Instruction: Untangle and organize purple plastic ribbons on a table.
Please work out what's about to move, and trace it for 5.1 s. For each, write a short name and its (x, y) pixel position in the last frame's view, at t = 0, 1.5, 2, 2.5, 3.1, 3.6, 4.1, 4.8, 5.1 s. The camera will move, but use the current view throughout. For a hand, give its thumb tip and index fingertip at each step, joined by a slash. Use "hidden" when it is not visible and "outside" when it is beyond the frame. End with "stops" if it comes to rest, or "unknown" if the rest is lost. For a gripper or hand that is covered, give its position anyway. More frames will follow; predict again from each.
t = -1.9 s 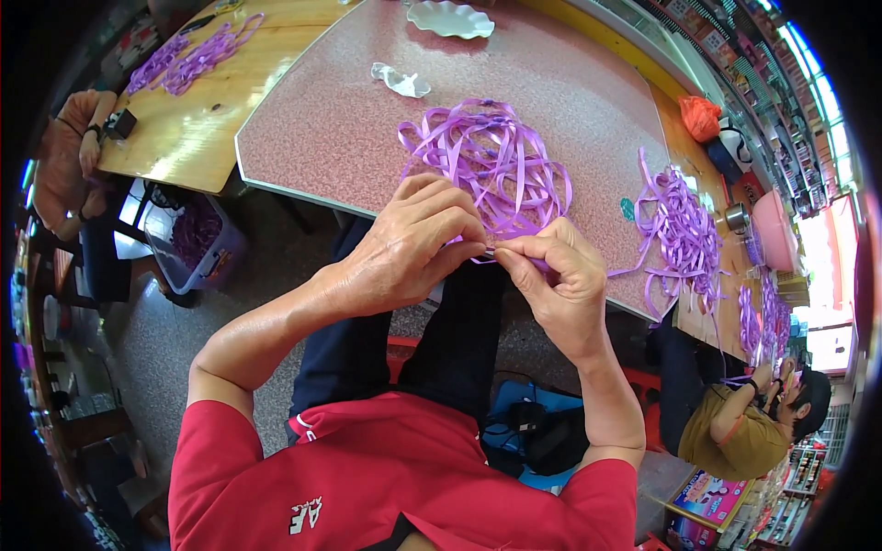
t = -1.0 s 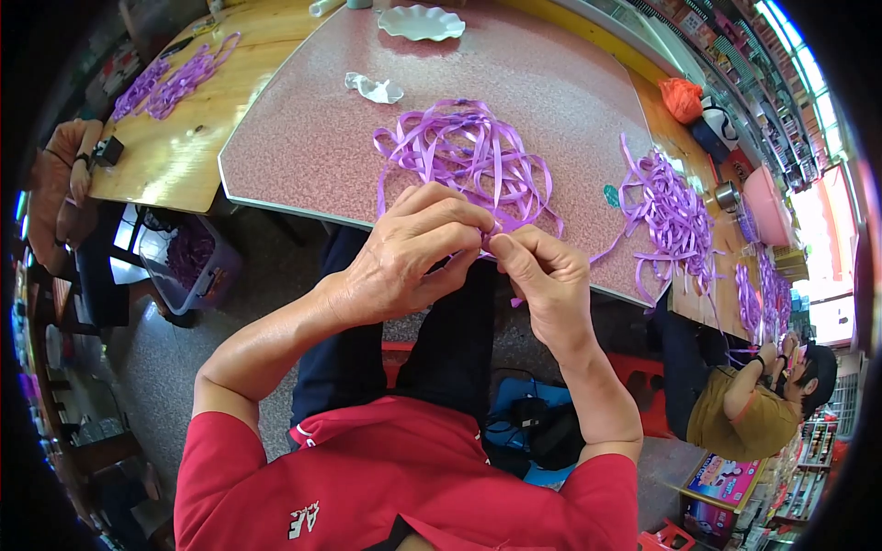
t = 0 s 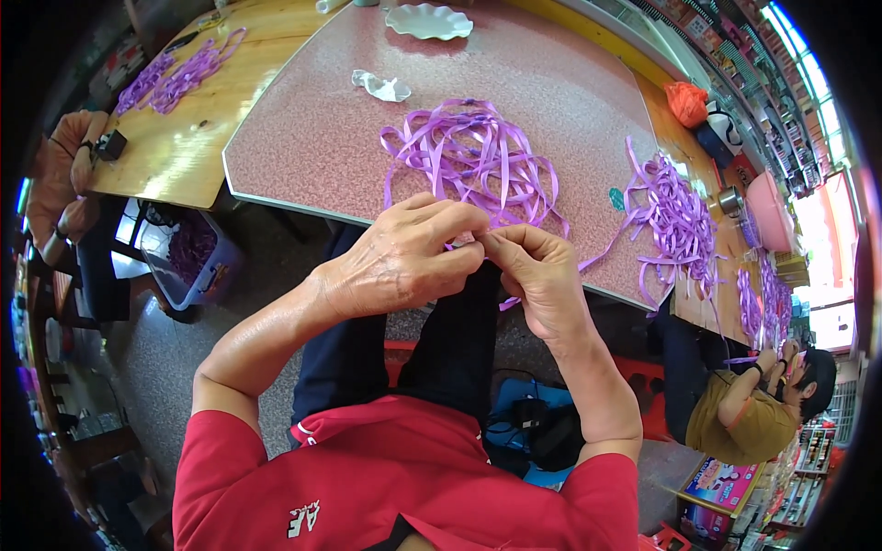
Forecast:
purple ribbon with clasp: (482, 241) (486, 252) (502, 253) stops
left hand: (453, 265)/(467, 258) (482, 260)/(470, 254) (490, 252)/(489, 251) (486, 255)/(489, 239) (483, 244)/(496, 222) (481, 249)/(488, 238) (483, 248)/(485, 235) (493, 249)/(488, 244) (494, 253)/(490, 249)
right hand: (491, 237)/(482, 241) (496, 265)/(500, 257) (506, 255)/(504, 256) (506, 252)/(506, 252) (514, 239)/(508, 244) (513, 244)/(506, 241) (512, 255)/(510, 247) stops

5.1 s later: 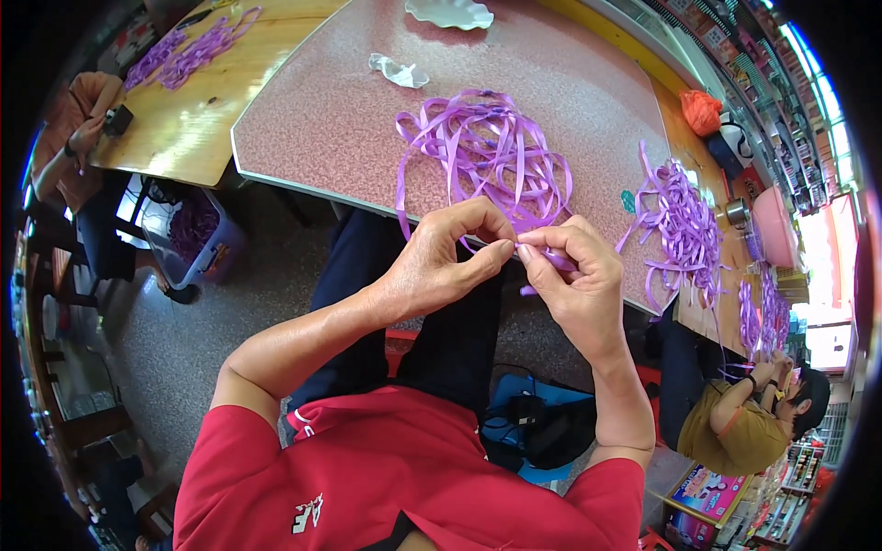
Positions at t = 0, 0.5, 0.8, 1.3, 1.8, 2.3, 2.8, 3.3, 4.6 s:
purple ribbon with clasp: (518, 245) (521, 244) (522, 245) (524, 247) (521, 248) (527, 245) (477, 273) (507, 256) (494, 268)
left hand: (509, 247)/(506, 243) (510, 248)/(508, 243) (508, 248)/(504, 241) (507, 250)/(504, 240) (505, 251)/(501, 241) (505, 263)/(512, 235) (457, 271)/(457, 266) (494, 253)/(484, 254) (438, 216)/(455, 173)
right hand: (528, 252)/(525, 239) (529, 251)/(530, 244) (530, 252)/(534, 249) (536, 252)/(533, 241) (531, 254)/(530, 245) (536, 257)/(537, 256) (498, 277)/(507, 273) (503, 303)/(501, 238) (514, 275)/(505, 223)

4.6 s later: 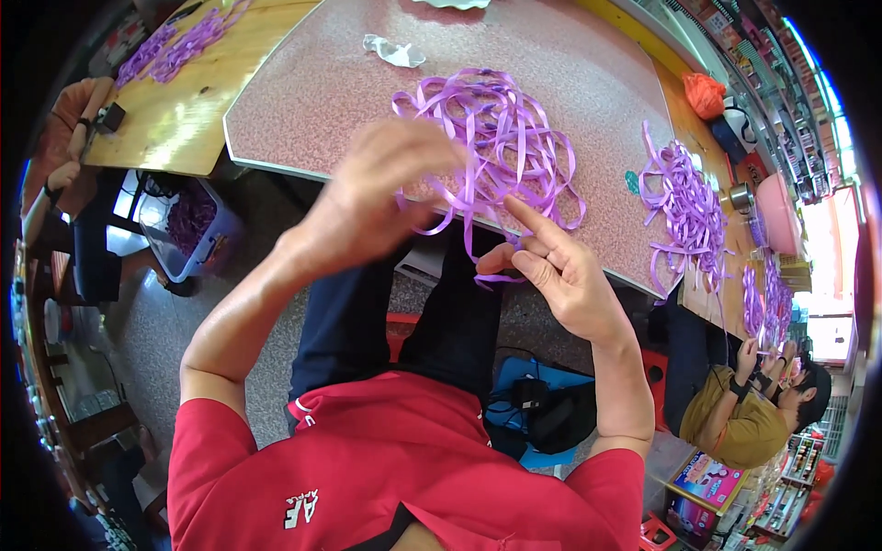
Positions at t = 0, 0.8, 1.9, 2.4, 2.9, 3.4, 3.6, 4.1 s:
purple ribbon with clasp: (496, 248) (472, 217) (524, 228) (500, 250) (474, 175) (494, 168) (498, 192) (490, 189)
left hand: (436, 195)/(454, 149) (388, 195)/(387, 188) (485, 205)/(473, 207) (500, 231)/(485, 223) (362, 100)/(347, 99) (334, 59)/(335, 50) (423, 156)/(436, 142) (562, 246)/(591, 237)
right hand: (517, 255)/(506, 202) (551, 253)/(553, 242) (570, 254)/(561, 250) (509, 262)/(498, 265) (574, 266)/(564, 282) (616, 253)/(598, 260) (618, 241)/(603, 232) (592, 261)/(583, 228)

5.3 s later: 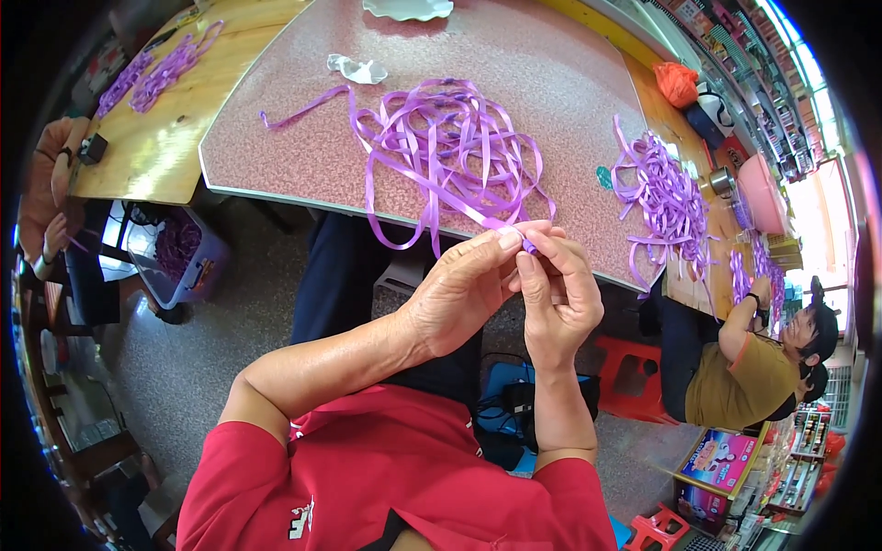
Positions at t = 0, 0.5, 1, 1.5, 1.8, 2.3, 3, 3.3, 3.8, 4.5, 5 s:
purple ribbon with clasp: (448, 197) (455, 203) (511, 179) (470, 184) (506, 285) (475, 283) (452, 289) (456, 280) (473, 304) (467, 313) (472, 327)
left hand: (507, 230)/(546, 225) (514, 238)/(547, 216) (378, 115)/(415, 108) (293, 95)/(326, 82) (401, 153)/(440, 157) (483, 262)/(473, 265) (455, 239)/(460, 234) (454, 239)/(460, 231) (477, 257)/(488, 253) (470, 254)/(481, 249) (479, 261)/(485, 260)
right hand: (520, 262)/(532, 236) (540, 260)/(549, 238) (665, 286)/(658, 252) (680, 310)/(677, 301) (659, 285)/(656, 271) (484, 251)/(483, 236) (509, 235)/(519, 172) (503, 247)/(523, 180) (504, 260)/(487, 208) (505, 256)/(505, 232) (505, 262)/(502, 244)

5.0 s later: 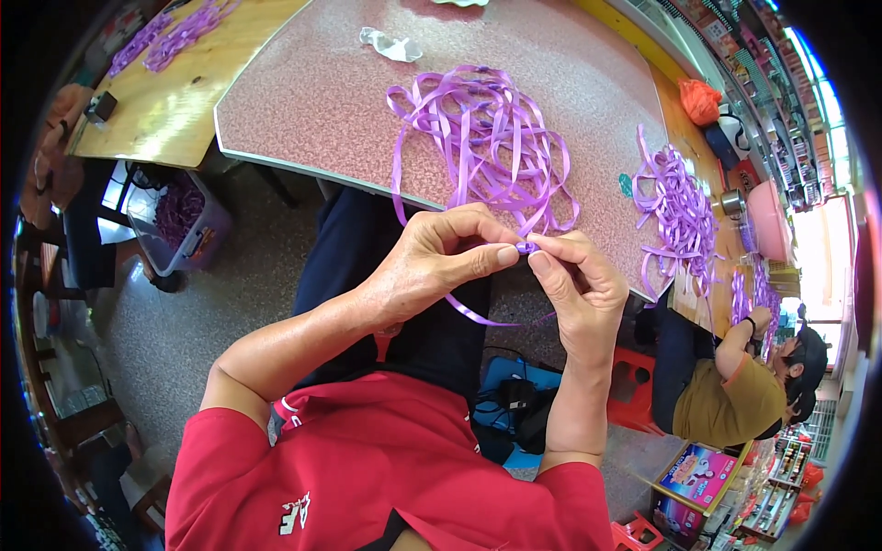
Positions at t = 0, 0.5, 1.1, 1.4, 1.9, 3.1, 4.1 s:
purple ribbon with clasp: (496, 321) (501, 318) (503, 312) (504, 310) (504, 298) (501, 287) (493, 286)
left hand: (511, 255)/(515, 254) (511, 254)/(512, 259) (514, 262)/(512, 260) (516, 270)/(515, 268) (517, 276)/(511, 274) (502, 263)/(511, 245) (496, 280)/(490, 272)
right hand: (535, 258)/(535, 239) (536, 263)/(537, 245) (531, 268)/(536, 246) (534, 268)/(540, 249) (532, 279)/(541, 264) (525, 259)/(527, 242) (505, 287)/(505, 270)

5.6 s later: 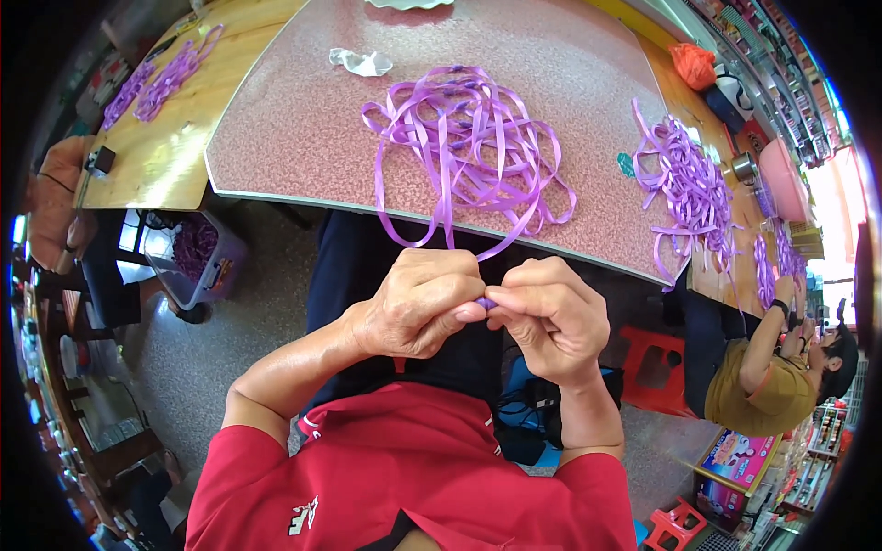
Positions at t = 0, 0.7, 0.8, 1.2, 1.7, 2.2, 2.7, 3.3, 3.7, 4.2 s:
purple ribbon with clasp: (485, 303) (474, 300) (473, 296) (554, 184) (479, 191) hidden hidden hidden hidden hidden
tangled pile of purple ribbons: (466, 142) (466, 142) (466, 142) (466, 142) (466, 142) (477, 97) (495, 85) stops
purple ribbon strand: hidden hidden hidden hidden hidden hidden (664, 130) (606, 81) (573, 118) (564, 102)
left hand: (490, 317)/(476, 298) (467, 280)/(467, 272) (459, 273)/(460, 269) (513, 40)/(514, 13) (394, 499)/(526, 518) (411, 477)/outside (458, 429)/(522, 518) (482, 96)/(481, 83) (424, 13)/outside (417, 15)/(413, 10)
right hand: (495, 301)/(499, 282) (492, 284)/(495, 265) (498, 282)/(503, 263) (629, 108)/(628, 74) (497, 220)/(492, 201) (537, 114)/(529, 99) (664, 126)/(667, 128) (606, 77)/(608, 81) (561, 80)/(560, 87) (557, 77)/(553, 79)

